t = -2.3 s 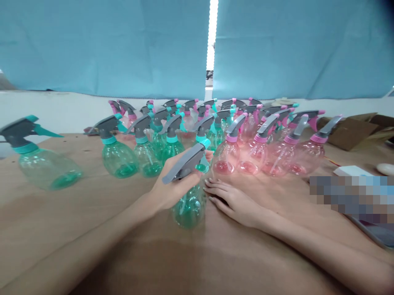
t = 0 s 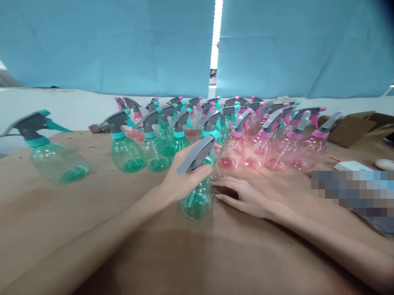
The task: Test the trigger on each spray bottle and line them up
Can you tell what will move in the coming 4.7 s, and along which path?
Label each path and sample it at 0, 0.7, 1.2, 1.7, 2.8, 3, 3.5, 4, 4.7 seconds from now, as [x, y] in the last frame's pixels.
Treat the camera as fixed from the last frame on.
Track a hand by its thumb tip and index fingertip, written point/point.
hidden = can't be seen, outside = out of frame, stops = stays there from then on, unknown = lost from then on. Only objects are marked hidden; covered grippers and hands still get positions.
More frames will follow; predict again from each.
green spray bottle: hidden [153, 206] [76, 208] hidden [98, 163] [97, 162] [94, 162] [92, 157] [92, 157]
green spray bottle: [126, 148] [126, 148] [126, 148] [126, 148] [126, 155] [126, 155] [123, 158] [119, 166] [116, 206]
right hand: [219, 197]/[209, 186] [126, 264]/[138, 187] [40, 263]/[69, 198] [113, 166]/[120, 150] [106, 157]/[128, 134] [107, 158]/[129, 134] [103, 161]/[123, 140] [98, 171]/[121, 148] [96, 222]/[117, 197]

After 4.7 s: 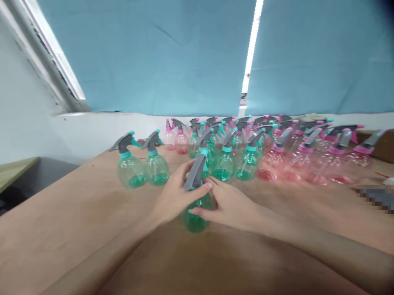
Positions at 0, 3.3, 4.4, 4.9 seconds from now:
right hand: [193, 210]/[197, 194] [271, 213]/[254, 187] stops

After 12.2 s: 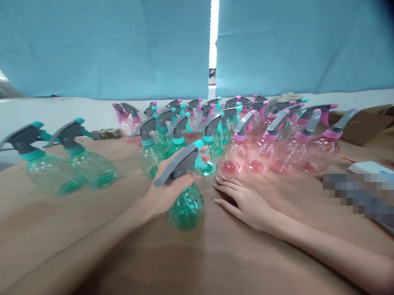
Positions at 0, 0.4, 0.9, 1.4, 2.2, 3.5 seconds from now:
green spray bottle: [185, 195] [186, 195] [186, 195] [186, 194] [181, 203] [107, 180]
left hand: [200, 172]/[209, 154] [197, 174]/[207, 152] [198, 173]/[206, 151] [196, 173]/[206, 161] [192, 175]/[199, 164] [58, 194]/[69, 186]
right hand: [217, 201]/[214, 186] [217, 202]/[214, 186] [217, 202]/[213, 186] [217, 202]/[212, 187] [212, 220]/[206, 194] [97, 197]/[118, 162]

